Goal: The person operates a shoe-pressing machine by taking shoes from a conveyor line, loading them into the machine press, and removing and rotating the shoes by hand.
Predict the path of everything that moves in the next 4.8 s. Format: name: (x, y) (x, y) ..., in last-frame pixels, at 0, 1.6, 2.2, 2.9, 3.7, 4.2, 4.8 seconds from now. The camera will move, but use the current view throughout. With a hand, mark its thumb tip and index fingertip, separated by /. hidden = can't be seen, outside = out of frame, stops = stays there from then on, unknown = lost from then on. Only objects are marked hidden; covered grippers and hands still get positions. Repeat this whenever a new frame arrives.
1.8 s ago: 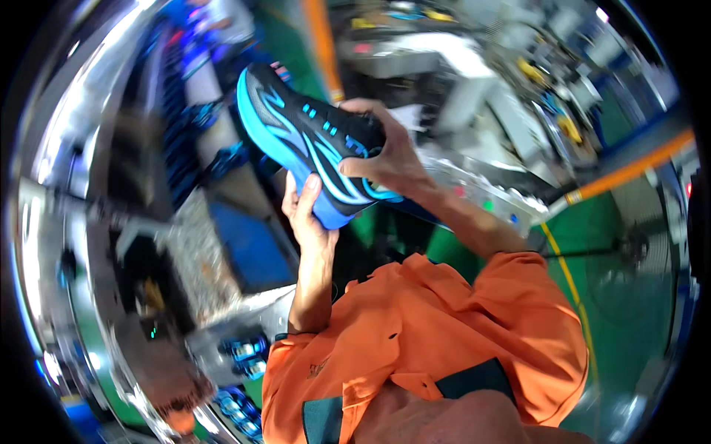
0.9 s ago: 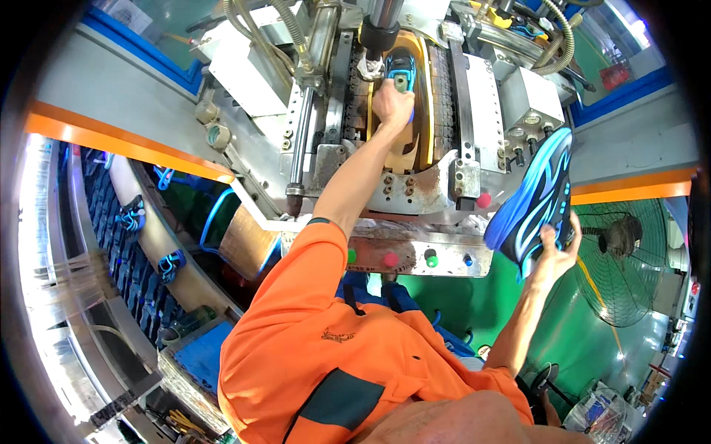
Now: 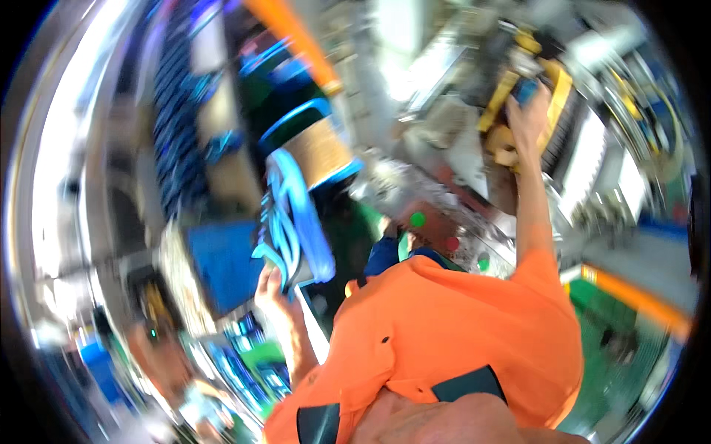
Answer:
black and blue sneaker: (293, 220) (261, 349) (256, 343) stops
black and blue sneaker: (526, 93) hidden hidden (606, 271) (554, 113) (477, 142) (302, 266)
black and blue sneaker: hidden hidden (102, 351) (362, 377) (585, 282) (562, 120) (625, 260)
left hand: (276, 273)/(274, 260) (274, 338)/(274, 347) (200, 360)/(200, 330) (364, 263)/(364, 227) (544, 119)/(536, 105) (413, 162)/(413, 145) (301, 293)/(298, 286)
right hand: (508, 96)/(530, 85) (134, 364)/(134, 373) (68, 374)/(64, 363) (400, 281)/(434, 230) (587, 304)/(605, 310) (568, 109)/(584, 120) (421, 191)/(416, 183)

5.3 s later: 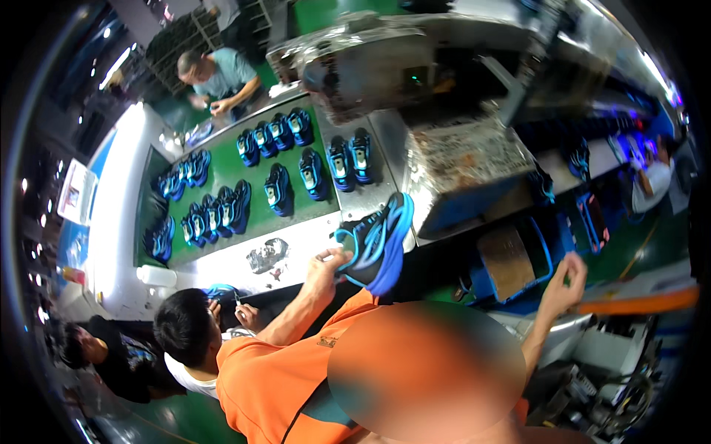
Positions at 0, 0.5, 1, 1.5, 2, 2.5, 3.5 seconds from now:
black and blue sneaker: (375, 244) (314, 125) (308, 102) stops
black and blue sneaker: outside outside outside outside outside outside (582, 388)
black and blue sneaker: hidden outside outside (539, 81) (538, 344) outside (516, 442)
left hand: (346, 253)/(346, 251) (311, 134)/(306, 140) (329, 143)/(321, 140) (387, 104)/(449, 108) (531, 353)/(550, 340) outside (561, 337)/(568, 331)
right hand: (568, 260)/(572, 255) outside (363, 0)/outside unknown

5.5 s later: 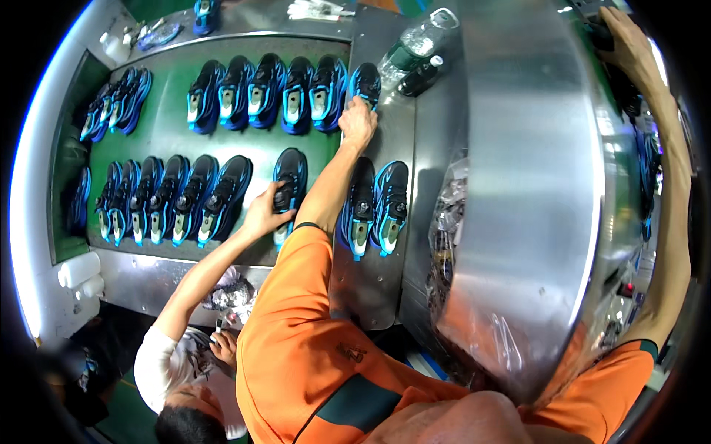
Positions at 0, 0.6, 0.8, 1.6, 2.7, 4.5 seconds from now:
black and blue sneaker: (363, 89) hidden hidden hidden hidden (340, 108)
black and blue sneaker: hidden hidden hidden outside outside (306, 203)
black and blue sneaker: (594, 28) (599, 343) (526, 433) outside outside hidden
left hand: (368, 115)/(350, 107) (507, 375)/(518, 364) (527, 418)/(531, 405) outside (467, 434)/(472, 426) (317, 241)/(301, 233)

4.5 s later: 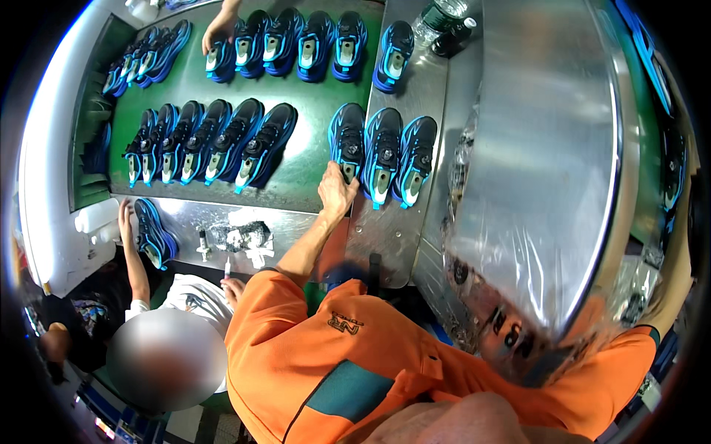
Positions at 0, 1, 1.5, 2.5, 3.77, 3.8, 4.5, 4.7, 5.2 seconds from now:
black and blue sneaker: (348, 139) hidden hidden hidden hidden hidden (367, 157) stops
black and blue sneaker: hidden hidden outside outside (429, 440) (428, 440) (401, 407) (400, 374) (428, 118)
black and blue sneaker: hidden (462, 439) outside outside (384, 443) stops
left hand: (354, 180)/(339, 170) (463, 396)/(466, 393) (389, 443)/(403, 438) (409, 433)/(412, 427) (440, 413)/(446, 403) (440, 412)/(445, 402) (383, 376)/(386, 368) (373, 338)/(372, 332) (401, 105)/(391, 99)
right hand: (644, 69)/(648, 72) (467, 441)/(484, 441) (377, 440)/(378, 439) outside outside outside outside outside unknown

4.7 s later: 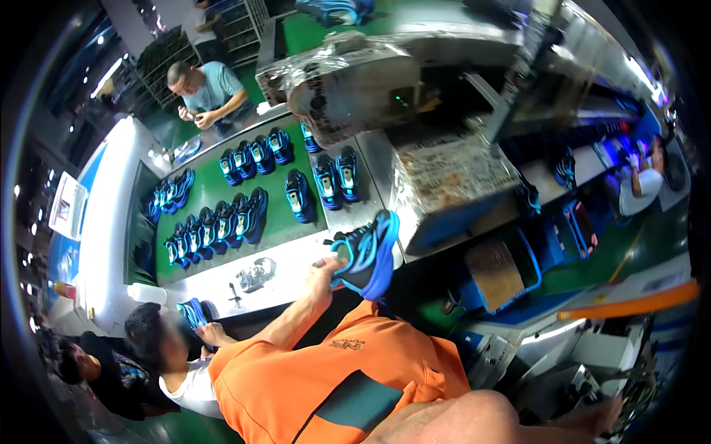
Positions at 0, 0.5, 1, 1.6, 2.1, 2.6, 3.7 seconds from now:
black and blue sneaker: (366, 254) (292, 139) (291, 133) hidden hidden hidden hidden
black and blue sneaker: (542, 443) (542, 443) (542, 443) (542, 443) (542, 443) outside (528, 346)
black and blue sneaker: hidden (349, 8) (390, 27) (473, 85) (548, 378) outside outside
left hand: (342, 261)/(342, 261) (291, 153)/(287, 156) (308, 153)/(299, 155) (385, 114)/(443, 116) (526, 361)/(543, 343) outside (506, 334)/(507, 323)
right hand: (620, 365)/(623, 362) (356, 1)/outside (332, 12)/outside (466, 9)/(468, 13) (527, 378)/(543, 389) outside outside

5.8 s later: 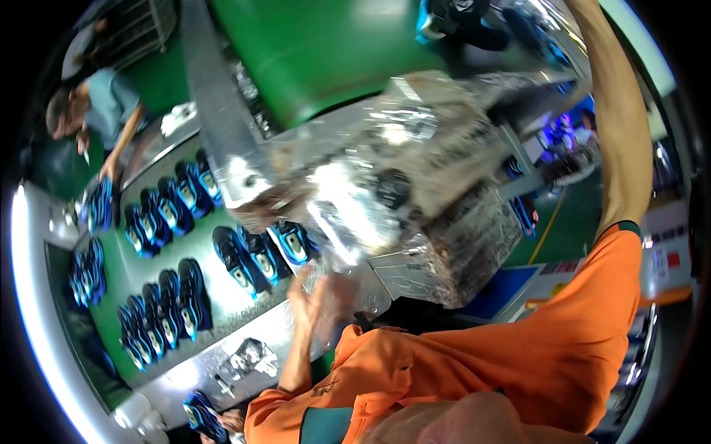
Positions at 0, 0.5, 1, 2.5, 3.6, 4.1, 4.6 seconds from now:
black and blue sneaker: hidden hidden outside (521, 363) (270, 247) stops
black and blue sneaker: hidden (564, 332) (517, 426) (517, 408) hidden hidden hidden
left hand: (327, 280)/(313, 268) (549, 331)/(557, 314) (514, 421)/(521, 409) (497, 364)/(492, 354) (272, 270)/(260, 270) (307, 282)/(290, 274) (478, 286)/(503, 280)

